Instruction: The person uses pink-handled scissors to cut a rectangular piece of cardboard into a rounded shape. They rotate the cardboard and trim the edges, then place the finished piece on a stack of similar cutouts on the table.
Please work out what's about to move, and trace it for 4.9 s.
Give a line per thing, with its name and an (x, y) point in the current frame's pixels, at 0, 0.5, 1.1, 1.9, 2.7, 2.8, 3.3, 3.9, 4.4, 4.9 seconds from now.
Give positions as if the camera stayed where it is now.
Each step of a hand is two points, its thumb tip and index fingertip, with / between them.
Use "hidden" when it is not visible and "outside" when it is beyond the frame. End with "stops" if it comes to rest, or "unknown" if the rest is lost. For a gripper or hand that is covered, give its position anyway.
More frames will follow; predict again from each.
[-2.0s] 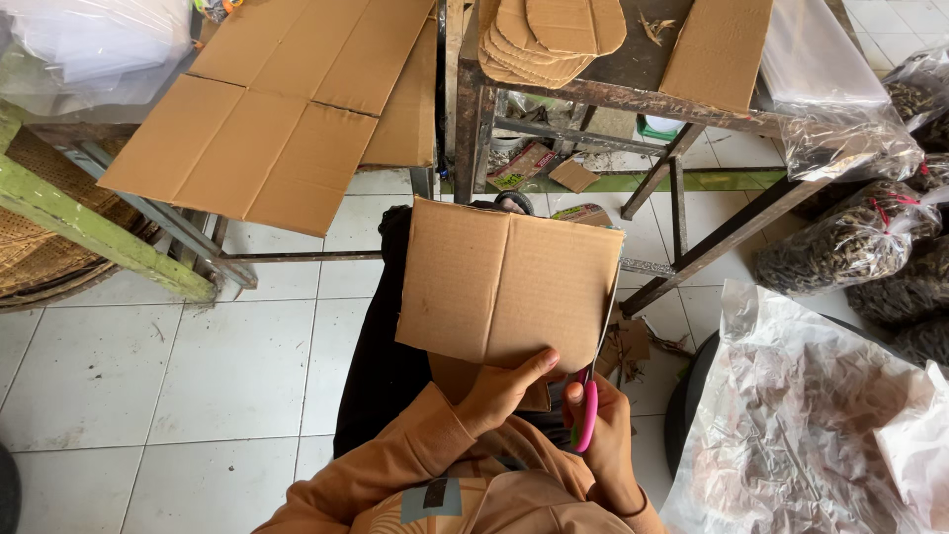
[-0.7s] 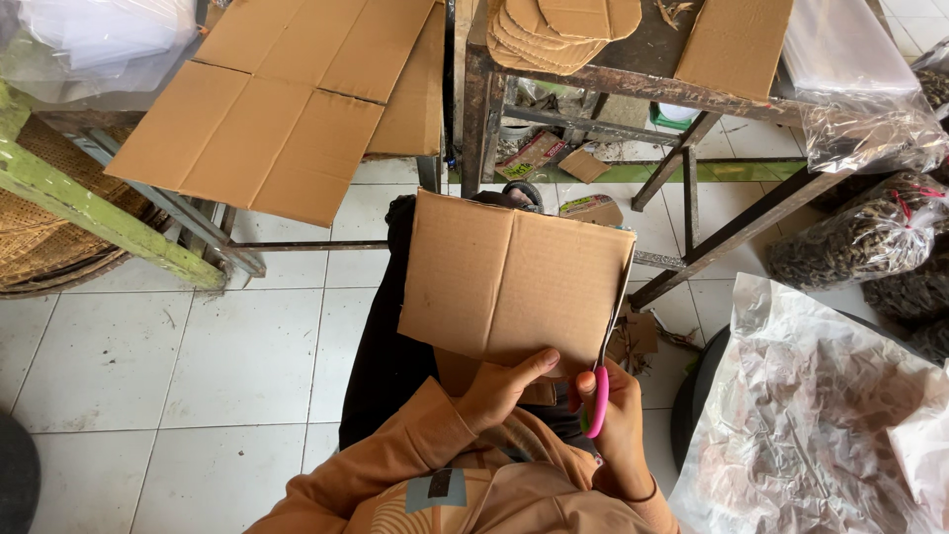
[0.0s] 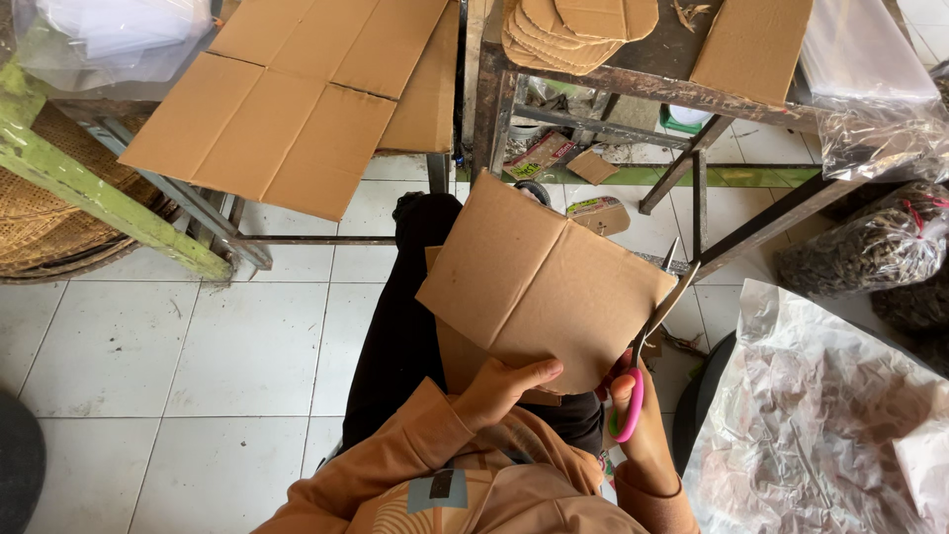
creased brown cardboard piece: (540, 282) (518, 277) (540, 294) (546, 257) (578, 231) (583, 237) (551, 225) (565, 241) (561, 235) (575, 255)
pink-handled scissors: (639, 349) (604, 360) (624, 365) (641, 361) (633, 375) (635, 378) (662, 373) (626, 381) (618, 374) (630, 374)
left hand: (551, 365)/(562, 364) (546, 357)/(556, 346) (566, 369)/(578, 370) (542, 351)/(550, 326) (520, 241)/(522, 235) (521, 242)/(516, 225) (497, 251)/(498, 251) (508, 258)/(504, 244) (504, 250)/(494, 231) (519, 264)/(506, 240)
right hand: (630, 381)/(604, 368) (588, 392)/(570, 375) (612, 380)/(587, 383) (622, 387)/(606, 394) (616, 402)/(601, 400) (624, 413)/(600, 392) (654, 398)/(614, 376) (608, 414)/(595, 393) (593, 402)/(591, 397) (598, 402)/(599, 395)

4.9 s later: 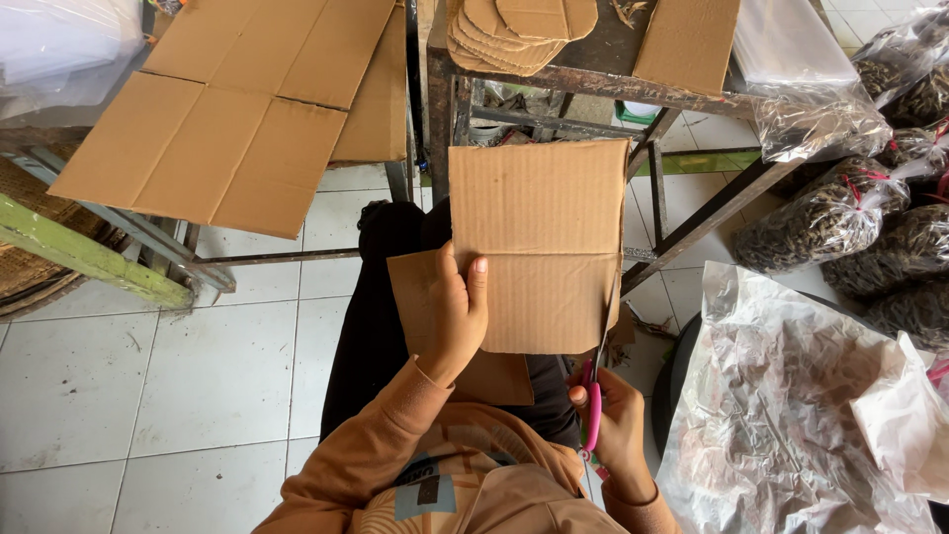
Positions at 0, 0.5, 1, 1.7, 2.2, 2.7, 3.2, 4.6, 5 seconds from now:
creased brown cardboard piece: (535, 249) (555, 269) (563, 290) (559, 293) (568, 307) (572, 309) (542, 312) (509, 323) (566, 262)
pink-handled scissors: (599, 360) (606, 362) (616, 360) (619, 338) (631, 336) (641, 327) (643, 336) (711, 335) (685, 331)
left hand: (481, 262)/(466, 240) (494, 275)/(475, 244) (502, 294)/(487, 267) (501, 305)/(481, 272) (511, 317)/(495, 288) (515, 323)/(498, 291) (495, 306)/(481, 269) (489, 290)/(492, 254) (496, 320)/(505, 245)
right hand: (570, 390)/(573, 384) (588, 398)/(574, 373) (600, 395)/(578, 371) (604, 364)/(592, 370) (618, 361)/(595, 352) (626, 352)/(603, 349) (634, 385)/(611, 354) (642, 363)/(648, 342) (640, 332)/(641, 327)

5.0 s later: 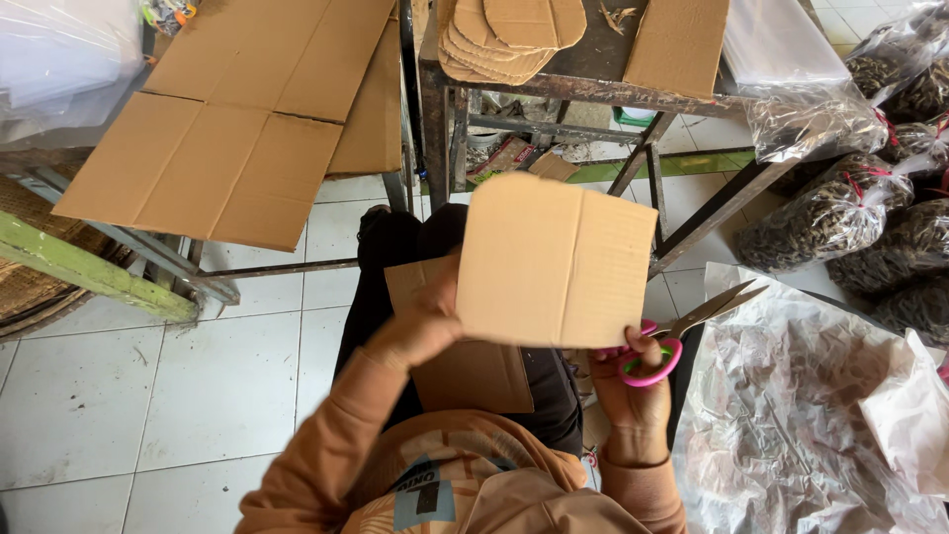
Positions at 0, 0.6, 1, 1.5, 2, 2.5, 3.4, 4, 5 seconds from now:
creased brown cardboard piece: (556, 264) (499, 267) (497, 277) (500, 284) (489, 268) (494, 222) (481, 234) (498, 252) (498, 267)
pink-handled scissors: (679, 328) (587, 343) (604, 339) (610, 339) (596, 344) (585, 343) (559, 363) (564, 364) (568, 352)
left hand: (488, 324)/(496, 249) (508, 327)/(524, 324) (514, 342)/(523, 333) (505, 349)/(514, 328) (475, 339)/(485, 298) (457, 280)/(455, 234) (428, 260)/(438, 266) (439, 260)/(437, 264) (444, 279)/(437, 283)
right hand: (635, 330)/(636, 326) (580, 382)/(556, 354) (588, 371)/(577, 369) (592, 378)/(577, 369) (578, 379)/(570, 381) (565, 381)/(565, 389) (534, 387)/(542, 365) (545, 405)/(543, 370) (552, 389)/(545, 384)

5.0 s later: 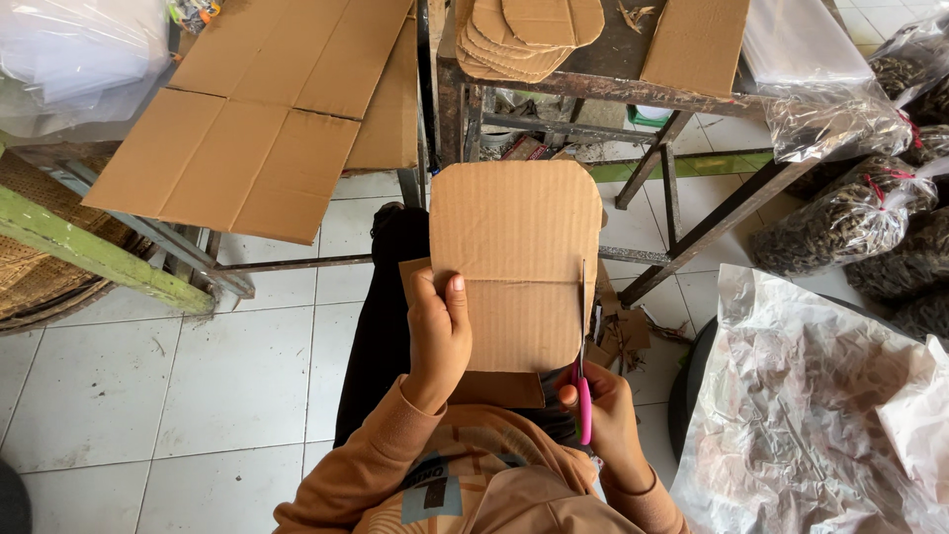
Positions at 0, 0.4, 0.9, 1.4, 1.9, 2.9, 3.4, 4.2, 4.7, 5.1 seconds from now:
creased brown cardboard piece: (513, 268) (528, 290) (529, 301) (529, 299) (538, 304) (541, 324) (493, 323) (473, 296) (477, 297) (481, 295)
pink-handled scissors: (581, 356) (596, 351) (597, 349) (599, 337) (609, 331) (615, 338) (594, 354) (574, 345) (587, 348) (614, 336)
left hand: (459, 279)/(452, 282) (471, 295)/(463, 296) (473, 310)/(464, 307) (477, 314)/(464, 311) (485, 322)/(469, 317) (485, 327)/(470, 317) (450, 306)/(433, 291) (539, 368)/(545, 353) (529, 344)/(538, 351) (510, 353)/(510, 340)
right hand: (564, 393)/(557, 388) (573, 387)/(557, 365) (574, 379)/(566, 376) (582, 368)/(581, 384) (594, 363)/(589, 380) (601, 367)/(589, 373) (587, 399)/(566, 381) (547, 374)/(535, 363) (569, 390)/(546, 375) (604, 379)/(567, 358)

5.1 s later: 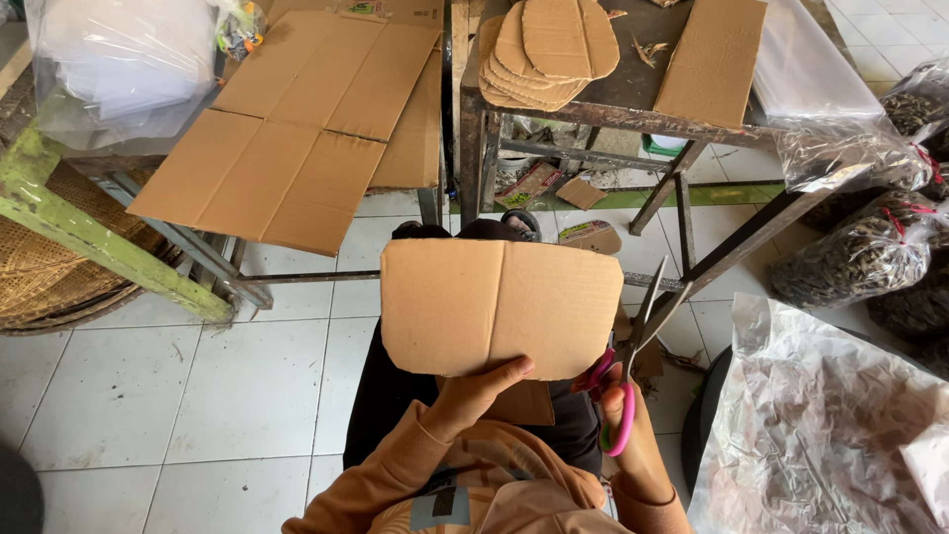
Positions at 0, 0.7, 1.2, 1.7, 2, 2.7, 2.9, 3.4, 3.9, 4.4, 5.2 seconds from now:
creased brown cardboard piece: (498, 309) (494, 321) (498, 334) (478, 279) (478, 277) (492, 281) (502, 291) (509, 310) (521, 319) (535, 357) (523, 343)
pink-handled scissors: (629, 353) (612, 380) (617, 383) (581, 371) (583, 366) (576, 391) (582, 396) (591, 397) (599, 390) (602, 415) (591, 394)
left hand: (525, 366)/(525, 354) (503, 378)/(504, 359) (501, 387)/(502, 359) (439, 308)/(435, 283) (441, 308)/(435, 283) (451, 292)/(437, 268) (460, 299)/(445, 274) (467, 314)/(441, 276) (477, 320)/(462, 288) (491, 339)/(483, 309) (485, 337)/(474, 335)
right hand: (618, 395)/(581, 374) (594, 420)/(595, 398) (590, 416)/(605, 399) (553, 401)/(572, 400) (553, 396)/(566, 397) (555, 421)/(560, 396) (557, 422)/(567, 409) (573, 424)/(567, 408) (584, 427)/(570, 405) (582, 465)/(556, 392) (569, 420)/(566, 422)

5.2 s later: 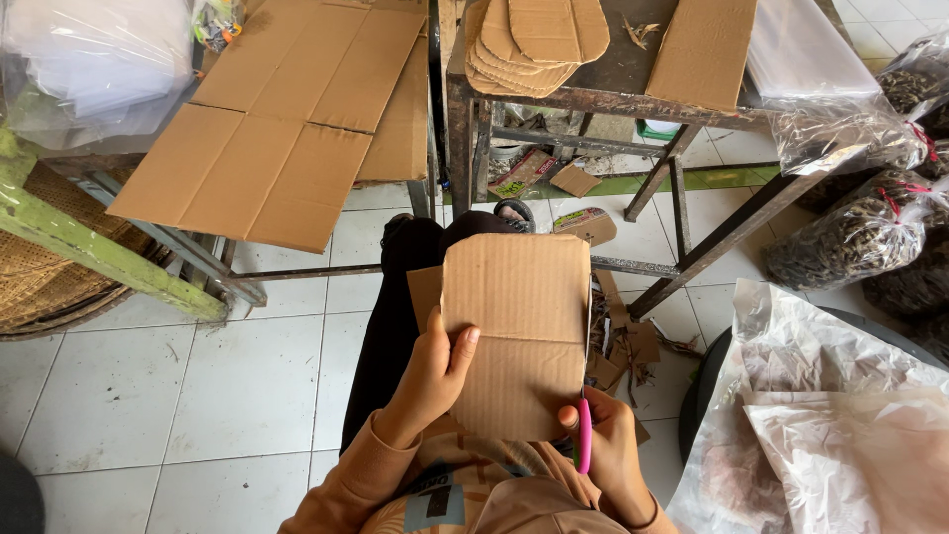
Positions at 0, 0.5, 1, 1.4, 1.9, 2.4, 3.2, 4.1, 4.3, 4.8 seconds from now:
creased brown cardboard piece: (515, 337) (525, 350) (531, 359) (530, 368) (536, 375) (497, 381) (501, 347) (513, 346) (494, 259) hidden
pink-handled scissors: (584, 386) (595, 370) (603, 365) (606, 364) (613, 364) (618, 362) (617, 375) (631, 374) (651, 364) (617, 368)
left hand: (475, 333)/(465, 331) (487, 348)/(472, 330) (493, 358)/(481, 335) (490, 364)/(475, 344) (497, 369)/(484, 353) (469, 354)/(456, 338) (460, 332)/(442, 314) (473, 326)/(454, 320) (451, 243)/(450, 252) unknown
right hand: (562, 413)/(561, 415) (569, 397)/(571, 405) (580, 391)/(574, 392) (593, 399)/(575, 386) (597, 396)/(578, 374) (593, 392)/(602, 391) (582, 414)/(614, 385) (600, 412)/(618, 382) (617, 402)/(622, 376) (590, 396)/(589, 383)

